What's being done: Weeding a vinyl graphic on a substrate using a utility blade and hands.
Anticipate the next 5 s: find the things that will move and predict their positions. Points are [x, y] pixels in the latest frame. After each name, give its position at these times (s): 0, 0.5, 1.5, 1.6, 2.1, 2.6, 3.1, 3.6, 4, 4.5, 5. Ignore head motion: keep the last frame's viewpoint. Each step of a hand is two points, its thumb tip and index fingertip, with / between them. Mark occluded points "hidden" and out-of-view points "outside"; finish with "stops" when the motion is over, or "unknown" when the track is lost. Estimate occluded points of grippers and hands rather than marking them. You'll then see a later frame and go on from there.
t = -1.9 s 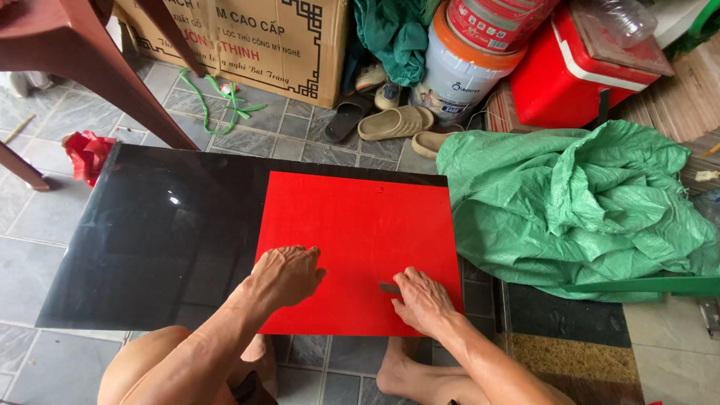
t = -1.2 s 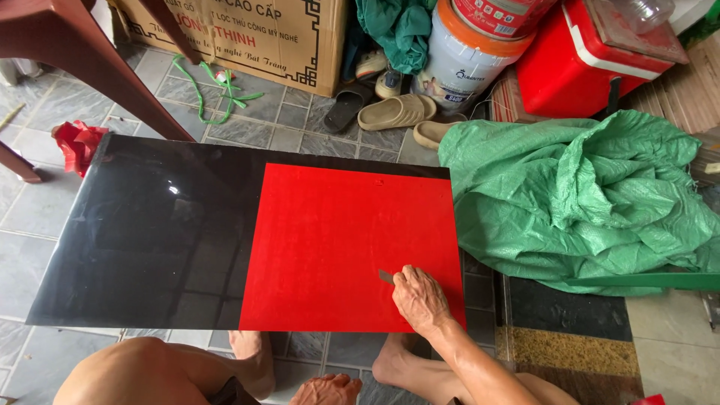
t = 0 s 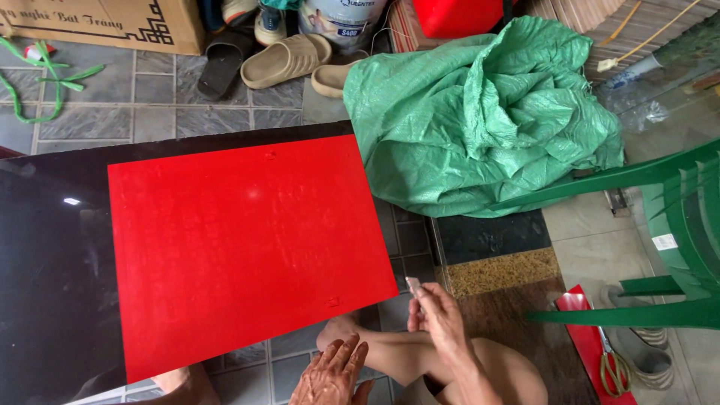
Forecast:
utility blade: [414, 287] [385, 292] [376, 288] [375, 288] [373, 288] [374, 286] [372, 286] [376, 284] [378, 284] [381, 291] [377, 295]
left hand: [367, 383]/[362, 343] [370, 347]/[360, 308] [366, 337]/[358, 298] [366, 343]/[357, 303] [365, 347]/[354, 313] [363, 347]/[354, 310] [361, 321]/[354, 285] [363, 304]/[364, 274] [362, 297]/[360, 269] [357, 284]/[357, 271] [353, 346]/[356, 336]
right hand: [424, 296]/[416, 295] [388, 290]/[379, 295] [379, 288]/[372, 296] [377, 288]/[371, 297] [377, 289]/[371, 296] [376, 285]/[371, 293] [375, 288]/[370, 295] [376, 285]/[368, 292] [380, 283]/[372, 290] [384, 292]/[376, 297] [379, 296]/[377, 303]

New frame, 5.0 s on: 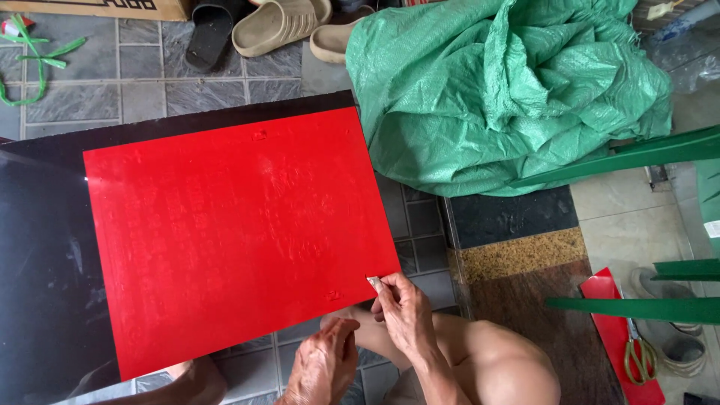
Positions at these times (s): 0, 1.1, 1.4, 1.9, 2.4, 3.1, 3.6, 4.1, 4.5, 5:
utility blade: [375, 282] [374, 276] [373, 277] [372, 276] [374, 269] [386, 263] [384, 261] [385, 265] [383, 267] [343, 268]
peeled red vinyl scrap: hidden hidden hidden hidden hidden [351, 268] [355, 269] [344, 274] [333, 277] [339, 283]
left hand: [350, 336]/[353, 326] [364, 316]/[362, 277] [359, 310]/[360, 276] [360, 306]/[359, 274] [360, 285]/[360, 266] [346, 267]/[343, 270] [356, 272]/[342, 267] [345, 276]/[339, 282] [333, 275]/[331, 283] [338, 297]/[335, 297]
right hand: [377, 283]/[376, 290] [378, 279]/[374, 285] [378, 278]/[373, 287] [378, 277]/[372, 284] [376, 270]/[369, 278] [389, 263]/[382, 268] [389, 263]/[382, 268] [389, 264]/[383, 271] [385, 266]/[380, 273] [350, 271]/[349, 268]

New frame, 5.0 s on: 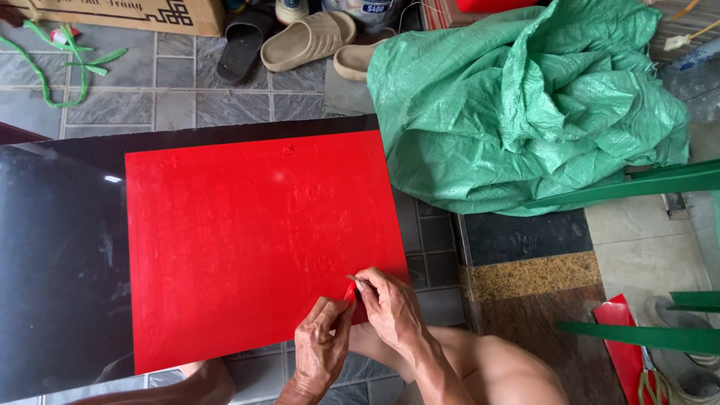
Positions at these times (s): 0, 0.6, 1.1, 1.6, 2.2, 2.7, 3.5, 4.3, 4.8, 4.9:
utility blade: [354, 279] [345, 283] [344, 283] [347, 282] [360, 284] [369, 275] [353, 291] [349, 294] [342, 291] [340, 290]
peeled red vinyl scrap: [350, 294] [347, 297] [346, 298] [345, 293] [349, 292] [337, 297] [346, 305] [345, 315] [334, 307] [333, 308]
left hand: [348, 307]/[345, 307] [347, 313]/[346, 310] [349, 311]/[347, 310] [345, 309]/[342, 306] [347, 301]/[343, 305] [336, 309]/[331, 300] [332, 346]/[314, 309] [325, 341]/[313, 308] stops
right hand: [361, 282]/[360, 279] [350, 285]/[347, 282] [350, 285]/[344, 282] [358, 287]/[353, 284] [368, 292]/[365, 285] [374, 284]/[368, 283] [345, 297]/[350, 308] [338, 300]/[347, 313] [329, 298]/[336, 311] [328, 298]/[333, 310]

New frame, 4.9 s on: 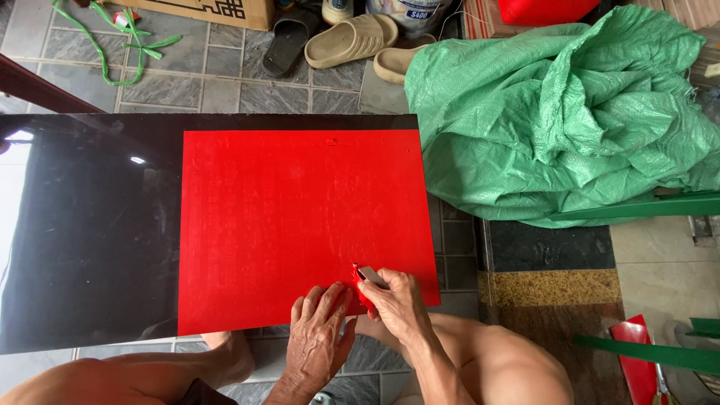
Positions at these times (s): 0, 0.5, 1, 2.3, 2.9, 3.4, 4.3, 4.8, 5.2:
utility blade: [372, 276] [373, 269] [373, 279] [369, 295] [370, 273] [359, 278] [349, 273] [371, 283] [386, 290]
peeled red vinyl scrap: [364, 291] [364, 290] [361, 292] [355, 298] [351, 290] [344, 296] [333, 295] [279, 323] [342, 382]
left hand: [352, 322]/[346, 289] [349, 325]/[345, 288] [352, 330]/[347, 294] [344, 326]/[344, 296] [331, 323]/[331, 302] [309, 322]/[309, 297] [319, 317]/[308, 293] [331, 313]/[314, 291] [342, 336]/[344, 325]
right hand: [360, 282]/[364, 294] [362, 276]/[361, 284] [364, 286]/[364, 297] [357, 301]/[362, 312] [360, 282]/[357, 288] [350, 287]/[351, 298] [339, 282]/[336, 290] [300, 350]/[306, 357] unknown

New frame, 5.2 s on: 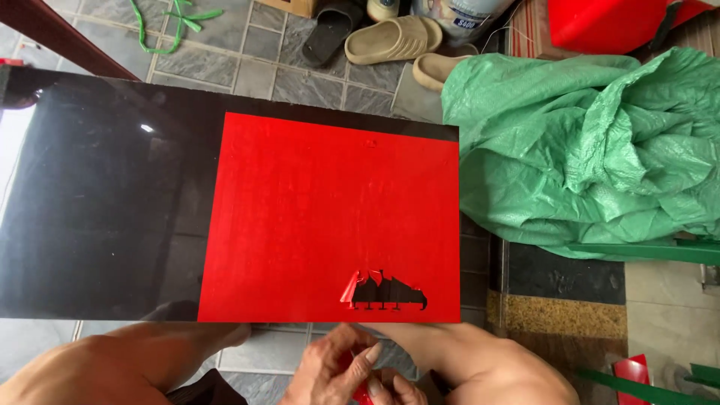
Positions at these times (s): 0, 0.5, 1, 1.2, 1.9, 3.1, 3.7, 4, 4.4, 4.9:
utility blade: [410, 302] [425, 312] [368, 273] [354, 261] [361, 274] [392, 271] [378, 267] [357, 260] [351, 264] [352, 265]
peeled red vinyl scrap: [362, 388] [351, 340] hidden hidden hidden hidden hidden hidden hidden hidden
peeled red vinyl scrap: [350, 289] [350, 289] [345, 283] [341, 282] [343, 283] [347, 275] [328, 268] [327, 267] [334, 272] [335, 280]
left hand: [367, 343]/[367, 332] [365, 303]/[337, 281] [341, 289]/[334, 296] [341, 289]/[333, 296] [339, 286]/[333, 295] [344, 285]/[337, 290] [329, 279]/[327, 286] [327, 276]/[323, 288] [339, 303]/[338, 294] [309, 281]/[313, 259]

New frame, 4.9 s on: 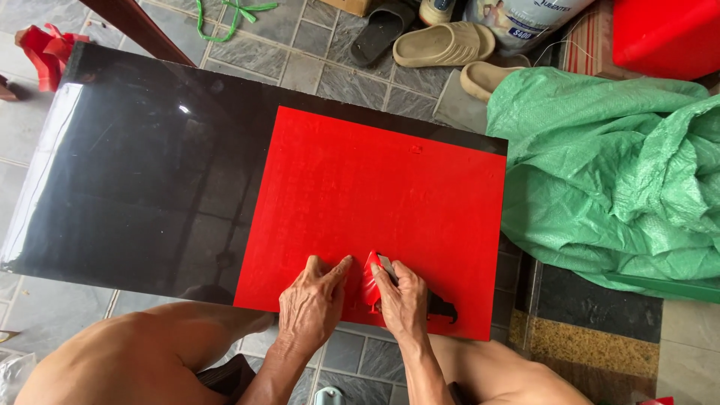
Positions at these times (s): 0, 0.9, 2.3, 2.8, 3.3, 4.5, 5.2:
utility blade: [387, 267] [390, 268] [402, 266] [377, 277] [379, 276] [382, 275] [358, 283]
peeled red vinyl scrap: [371, 280] [371, 278] [338, 280] [324, 262] [330, 257] [325, 257] [342, 319]
left hand: [343, 278]/[350, 256] [344, 279]/[354, 252] [342, 284]/[339, 286] [328, 268]/[323, 288] [331, 262]/[324, 279] [328, 262]/[322, 285] [339, 320]/[339, 312]
right hand: [375, 264]/[387, 285] [378, 266]/[382, 285] [401, 270]/[385, 259] [376, 280]/[372, 279] [380, 280]/[370, 274] [382, 279]/[373, 273] [356, 283]/[361, 288]

